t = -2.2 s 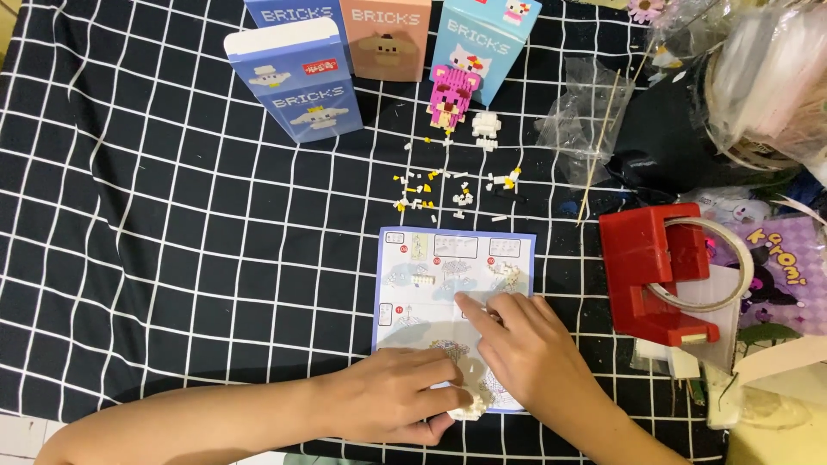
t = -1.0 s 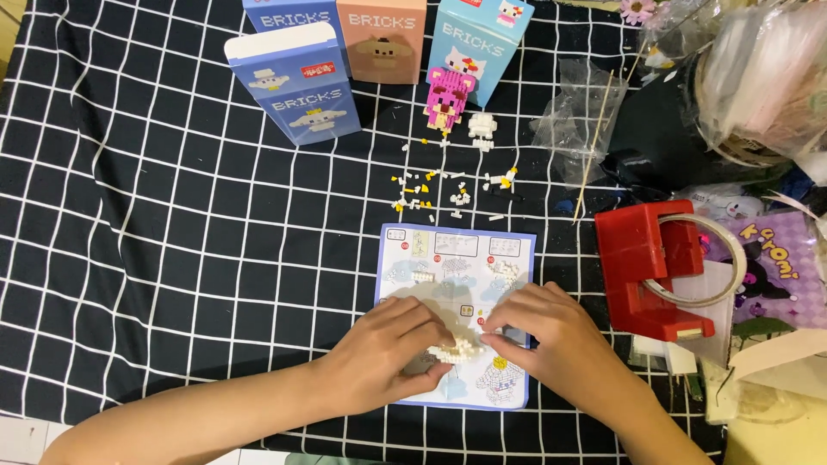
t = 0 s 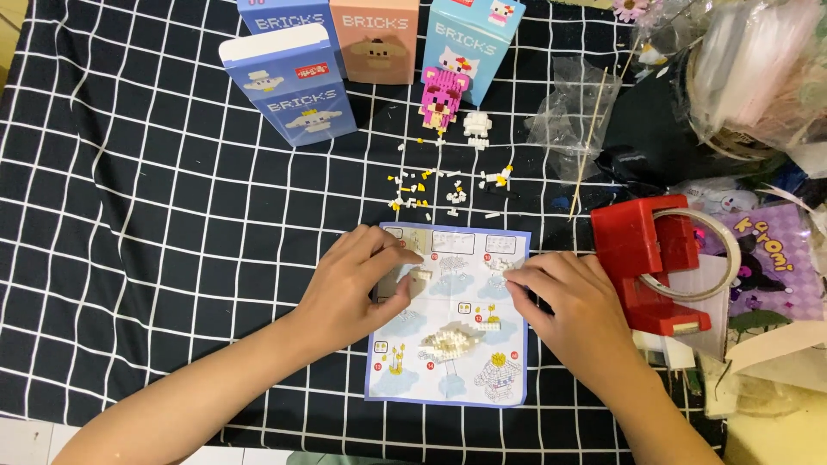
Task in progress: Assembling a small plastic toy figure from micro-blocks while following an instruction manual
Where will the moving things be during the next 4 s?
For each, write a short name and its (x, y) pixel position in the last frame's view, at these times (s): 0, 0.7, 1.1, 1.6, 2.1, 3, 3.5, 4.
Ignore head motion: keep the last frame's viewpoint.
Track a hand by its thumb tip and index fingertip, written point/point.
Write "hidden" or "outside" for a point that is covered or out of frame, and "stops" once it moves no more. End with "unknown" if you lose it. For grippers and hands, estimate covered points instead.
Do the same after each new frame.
left hand: (411, 278)/(416, 260) (410, 279)/(414, 270) (420, 295)/(418, 293) (437, 380)/(433, 333) (440, 359)/(424, 332) (441, 354)/(440, 328) (441, 354)/(438, 328) (443, 361)/(442, 322)
right hand: (513, 291)/(509, 274) (517, 281)/(516, 277) (518, 281)/(518, 275) (519, 277)/(515, 259) (491, 282)/(485, 278) (489, 291)/(487, 290) (489, 301)/(490, 302) (490, 309)/(491, 305)

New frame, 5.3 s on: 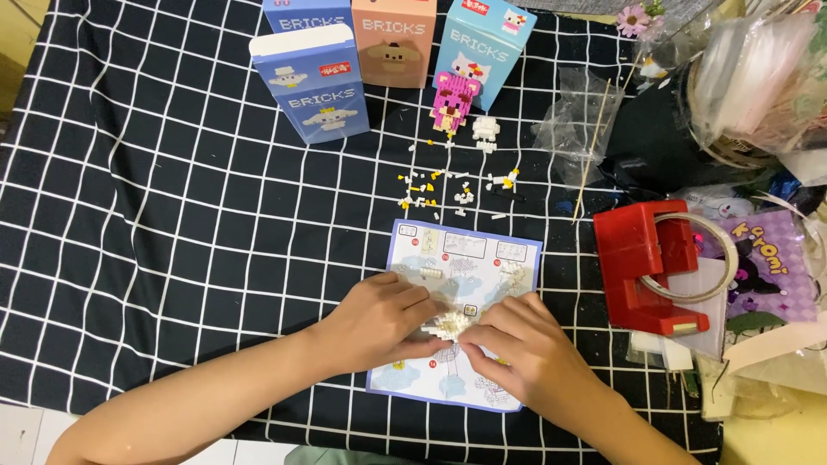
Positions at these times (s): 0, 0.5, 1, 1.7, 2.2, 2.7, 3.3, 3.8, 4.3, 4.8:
right hand: (464, 348)/(463, 347) (463, 346)/(462, 343) (466, 340)/(463, 339) (470, 343)/(462, 335) (472, 343)/(460, 332) (466, 342)/(461, 319) (465, 345)/(464, 338) stops

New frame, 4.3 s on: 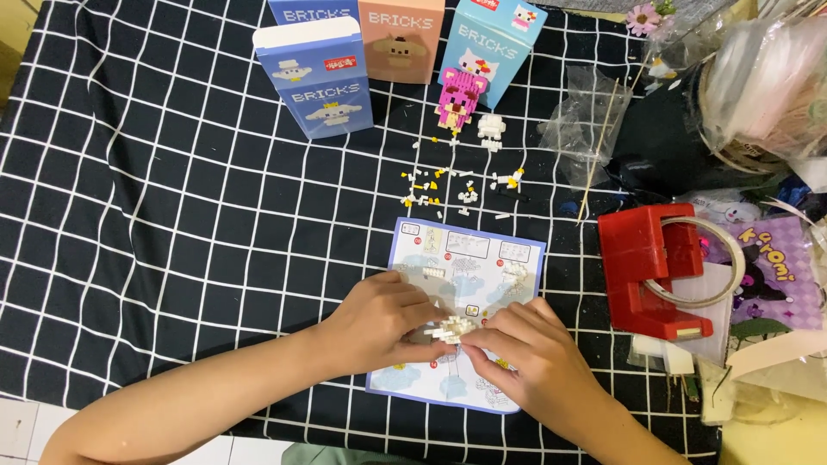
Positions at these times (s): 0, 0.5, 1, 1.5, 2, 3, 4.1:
right hand: (468, 351)/(467, 342) (468, 350)/(467, 344) (474, 346)/(472, 342) (484, 341)/(482, 335) (469, 350)/(467, 348) (465, 353)/(463, 353) (465, 353)/(462, 354)

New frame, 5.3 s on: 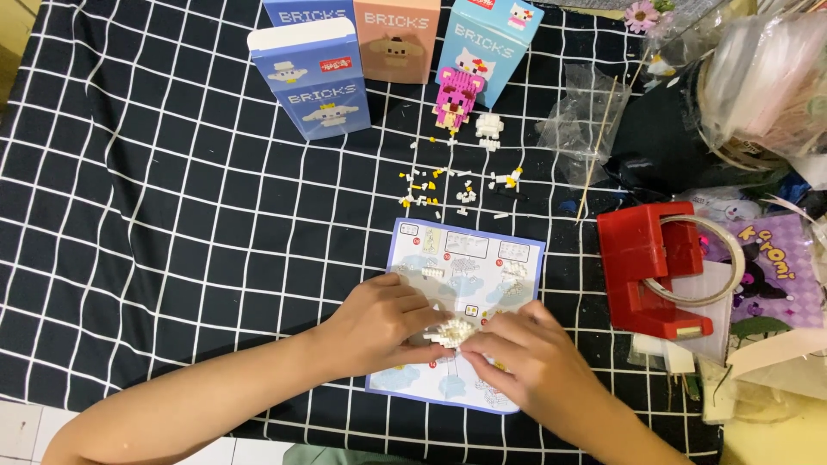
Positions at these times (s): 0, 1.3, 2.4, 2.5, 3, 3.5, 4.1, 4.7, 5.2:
small white micro-block piece: hidden (495, 332) (497, 328) (502, 316) (511, 308) (511, 308) (511, 308) hidden hidden
right hand: (470, 358)/(465, 355) (519, 297)/(519, 286) (501, 342)/(491, 331) (506, 335)/(501, 330) (525, 270)/(517, 261) (514, 275)/(511, 269) (517, 278)/(506, 275) (503, 300)/(504, 295) (506, 303)/(499, 291)

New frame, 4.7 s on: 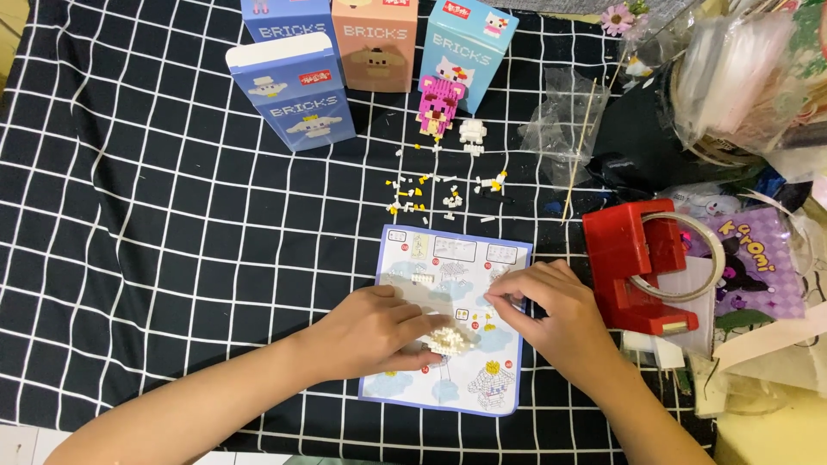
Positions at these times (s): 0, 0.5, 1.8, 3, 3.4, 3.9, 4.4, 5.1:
right hand: (491, 303)/(492, 298) (495, 306)/(487, 295) (490, 308)/(478, 284) (467, 346)/(448, 333) (466, 347)/(451, 333) (466, 348)/(451, 333) (463, 347)/(450, 335) (468, 342)/(457, 338)

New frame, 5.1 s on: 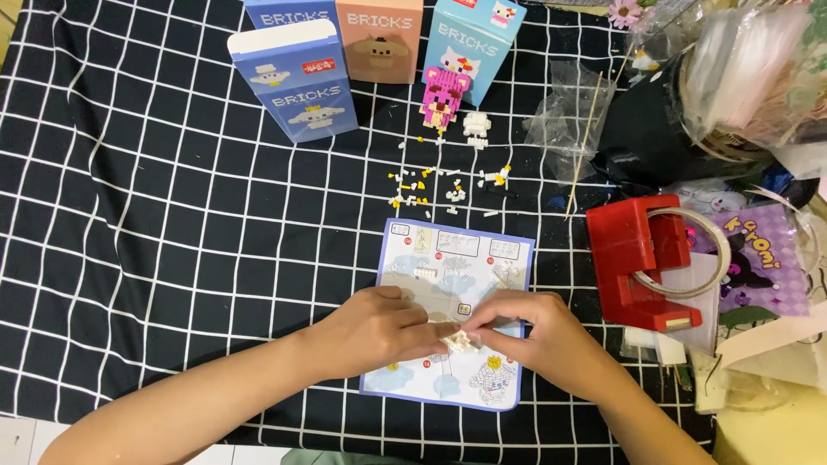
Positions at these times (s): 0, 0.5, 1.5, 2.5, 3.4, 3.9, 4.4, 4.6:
white micro-block figure: (459, 340) (457, 334) (481, 339) (464, 338) (459, 325) (452, 325) (448, 314) (445, 304)
left hand: (442, 351)/(457, 323) (442, 344)/(443, 321) (437, 321)/(444, 301) (467, 361)/(457, 319) (459, 373)/(475, 303) (456, 356)/(463, 316) (454, 346)/(460, 300) (451, 338)/(458, 288)
right hand: (470, 338)/(459, 333) (476, 323)/(460, 313) (494, 338)/(472, 326) (485, 351)/(479, 332) (470, 343)/(470, 341) (461, 340)/(462, 339) (471, 337)/(463, 323) (504, 293)/(496, 276)

